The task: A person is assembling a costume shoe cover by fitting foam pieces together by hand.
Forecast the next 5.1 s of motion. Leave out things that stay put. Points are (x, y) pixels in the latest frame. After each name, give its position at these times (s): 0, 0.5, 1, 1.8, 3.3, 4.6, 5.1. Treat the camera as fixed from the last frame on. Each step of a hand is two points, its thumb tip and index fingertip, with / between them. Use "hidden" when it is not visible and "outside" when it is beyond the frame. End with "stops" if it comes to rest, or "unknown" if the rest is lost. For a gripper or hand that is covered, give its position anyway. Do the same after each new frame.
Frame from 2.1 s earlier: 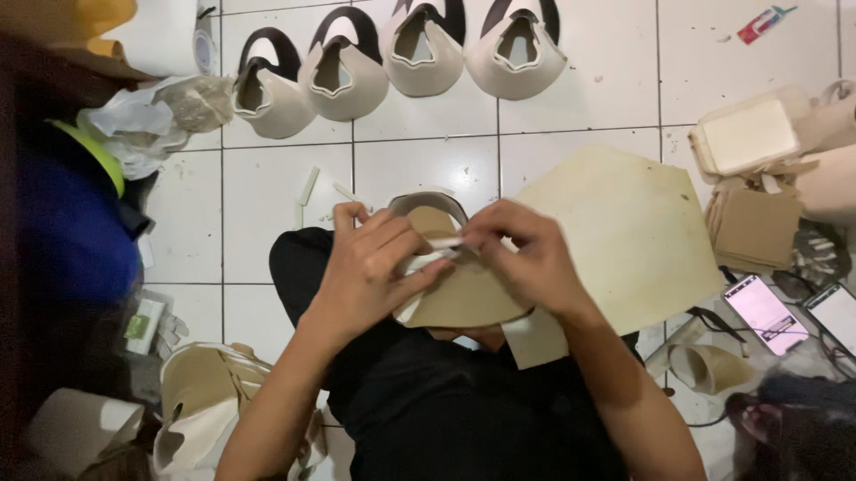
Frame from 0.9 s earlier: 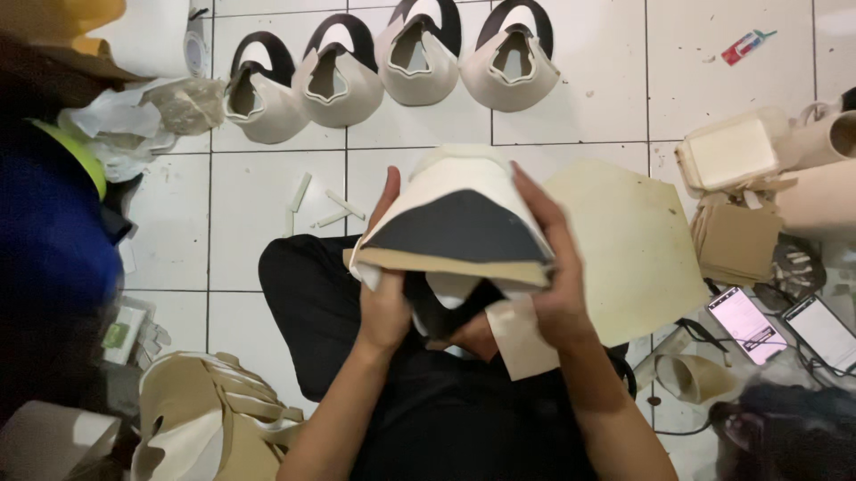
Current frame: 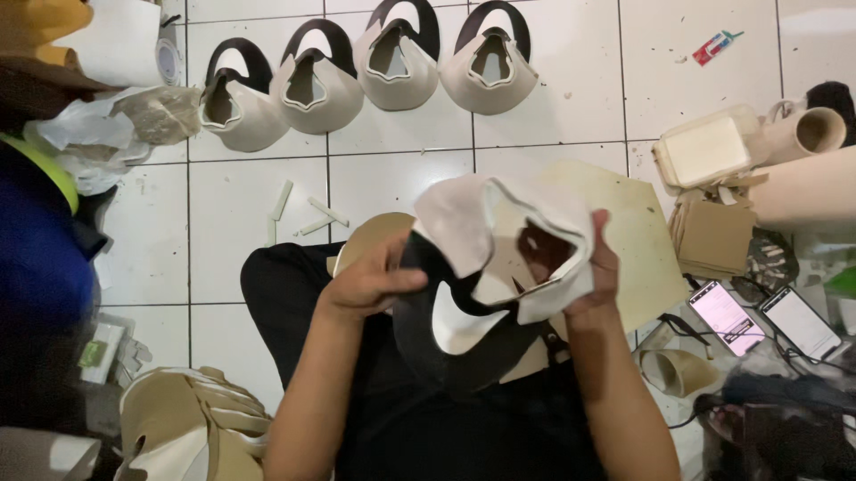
black and white shoe upper with tan lining: (492, 281) (459, 245) (426, 223) (561, 71) (576, 101) (576, 101) hidden
tan and white shoe upper: (372, 238) hidden hidden (382, 251) (389, 184) stops
black scissors: (551, 341) (551, 341) (551, 341) (551, 341) (554, 348) (563, 392) (536, 392)
large cream foam sheet: (609, 247) (609, 247) (609, 247) (609, 247) (609, 247) (561, 257) (553, 257)
short white foam offcut: (457, 212) (457, 212) (457, 212) (457, 212) (462, 214) (338, 242) (338, 242)
left hand: (431, 279)/(441, 262) (357, 244)/(389, 251) (385, 218)/(413, 210) (425, 286)/(400, 273) (463, 233)/(453, 239) (496, 311)/(495, 296) (503, 328)/(501, 298)
right hand: (600, 215)/(542, 229) (564, 246)/(528, 218) (520, 280)/(573, 217) (584, 78)/(576, 63) (556, 390)/(582, 364) (563, 445)/(553, 417) (540, 425)/(532, 441)

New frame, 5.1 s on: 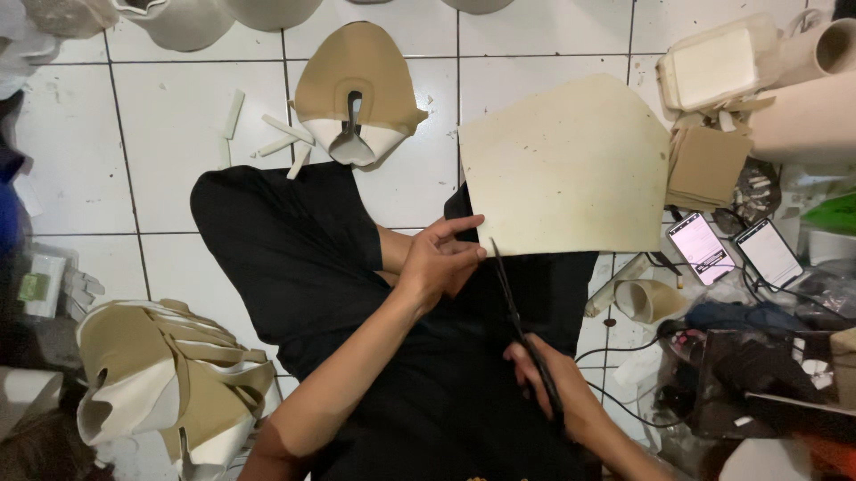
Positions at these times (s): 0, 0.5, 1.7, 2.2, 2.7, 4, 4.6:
black scissors: (516, 323) (506, 307) (504, 302) (503, 299) (498, 296) (494, 261) (487, 243)
left hand: (485, 258)/(484, 226) (486, 254)/(482, 225) (485, 239)/(482, 212) (483, 245)/(476, 214) (475, 244)/(470, 220) (472, 221)/(454, 184) (465, 198)/(444, 167)
right hand: (517, 354)/(507, 368) (501, 333)/(497, 359) (499, 332)/(503, 361) (496, 341)/(501, 359) (494, 332)/(498, 357) (487, 271)/(487, 320) (479, 246)/(486, 308)

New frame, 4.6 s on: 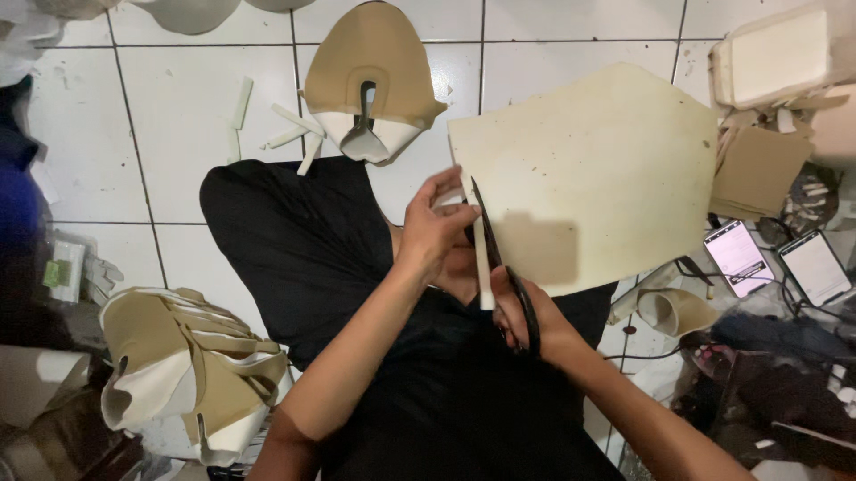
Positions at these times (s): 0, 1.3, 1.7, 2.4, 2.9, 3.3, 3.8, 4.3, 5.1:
tan and white shoe upper: (370, 81) (370, 81) (370, 81) (370, 81) (370, 81) (370, 81) (370, 81) (370, 81) (428, 295)
black scissors: (502, 265) (486, 219) (480, 208) (499, 197) (596, 251) (591, 333) stops
large cream foam sheet: (586, 178) (584, 165) (583, 165) (602, 210) stops
long white foam strip: (481, 251) (469, 223) (466, 219) (466, 224) (478, 236) (451, 241) (459, 268) (477, 248) (505, 233)
left hand: (481, 214)/(460, 176) (466, 178)/(449, 147) (462, 170)/(446, 141) (461, 195)/(453, 177) (416, 187)/(402, 160) (428, 218)/(409, 176) (415, 238)/(405, 207) (402, 206)/(409, 199) (465, 293)/(468, 280)
right hand: (493, 269)/(497, 333) (479, 238)/(492, 301) (467, 240)/(487, 288) (501, 207)/(494, 244) (581, 288)/(616, 268) (451, 283)/(469, 257) (480, 255)/(477, 269) (461, 252)/(464, 225) (453, 296)/(468, 243)

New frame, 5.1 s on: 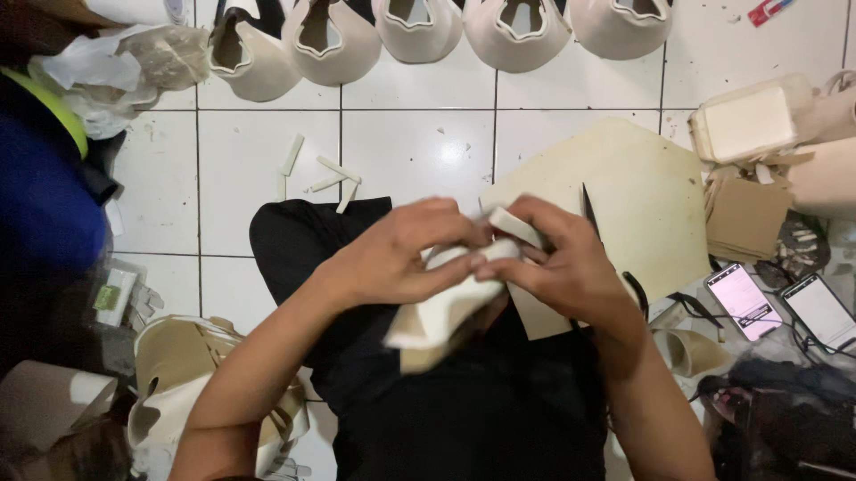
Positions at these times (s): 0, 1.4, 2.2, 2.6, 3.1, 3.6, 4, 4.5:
tan and white shoe upper: (448, 305) (421, 273) (429, 278) (425, 258) (446, 272) (447, 264) (456, 268) (472, 264)
long white foam strip: (515, 227) (494, 298) (511, 302) (510, 291) (519, 300) (522, 293) (528, 291) (516, 289)
left hand: (484, 270)/(486, 262) (474, 322)/(483, 286) (488, 318)/(493, 297) (482, 292)/(486, 287) (478, 314)/(495, 304) (486, 307)/(490, 298) (505, 308)/(492, 300) (501, 294)/(496, 283)
right hand: (473, 279)/(485, 236) (508, 322)/(507, 310) (505, 323)/(513, 320) (512, 330)/(514, 305) (502, 332)/(515, 318) (518, 322)/(525, 306) (512, 316)/(539, 301) (519, 313)/(543, 308)

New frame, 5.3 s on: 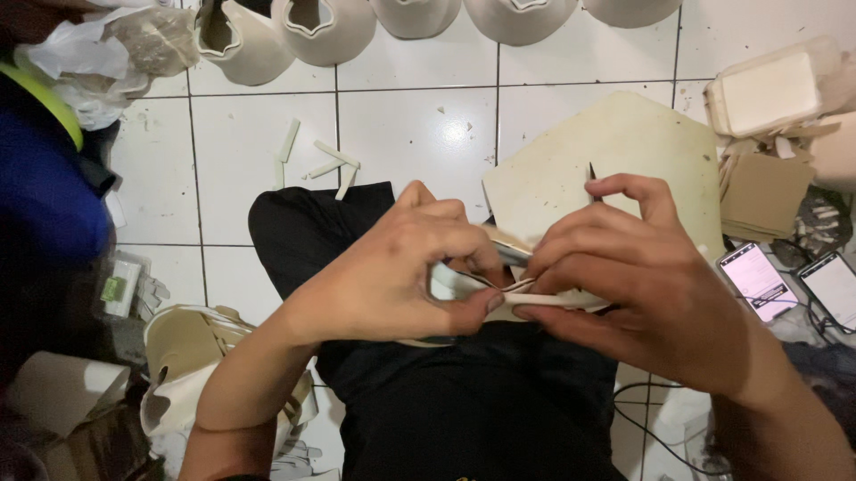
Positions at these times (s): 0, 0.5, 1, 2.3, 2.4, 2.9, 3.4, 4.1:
tan and white shoe upper: (475, 274) (488, 277) (487, 269) (471, 257) (476, 257) (483, 250) (471, 239) (449, 223)
black scissors: (593, 178) (593, 178) (593, 178) (593, 178) (593, 178) (593, 178) (593, 178) (517, 309)
long white foam strip: (535, 299) (528, 300) (527, 313) (507, 259) (506, 260) (507, 247) (472, 201) (459, 211)
left hand: (500, 312)/(501, 300) (506, 302)/(497, 299) (504, 325)/(502, 314) (477, 278)/(476, 271) (473, 272)/(471, 262) (486, 272)/(476, 262) (430, 225)/(430, 217) (414, 224)/(414, 223)
right hand: (521, 328)/(544, 307) (516, 326)/(548, 314) (524, 342)/(545, 330) (496, 292)/(495, 283) (492, 287)/(511, 281) (497, 276)/(499, 265) (586, 294)/(619, 296) (524, 363)/(542, 311)

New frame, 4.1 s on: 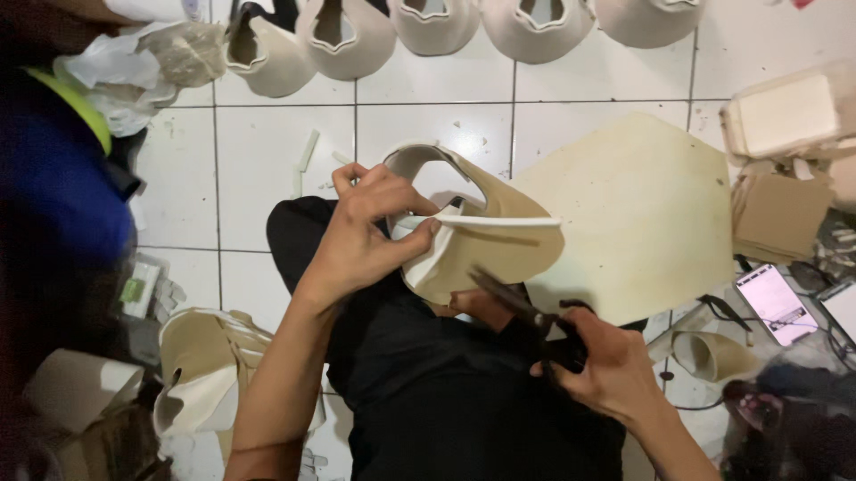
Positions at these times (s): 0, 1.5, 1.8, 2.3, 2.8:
tan and white shoe upper: (471, 234) (444, 244) (444, 275) (416, 281) (448, 291)
black scissors: (538, 321) (577, 275) (579, 291) (583, 317) (583, 317)
long white foam strip: (481, 222) (406, 236) (412, 259) (424, 244) (437, 228)
short white foam offcut: hidden (440, 201) (487, 227) (456, 193) (456, 193)
left hand: (436, 233)/(437, 232) (431, 250)/(409, 243) (437, 288)/(409, 263) (415, 227)/(401, 200) (395, 364)/(369, 186)
right hand: (538, 376)/(558, 325) (545, 325)/(560, 285) (481, 237)/(471, 223) (410, 356)/(423, 223) (508, 273)/(499, 240)

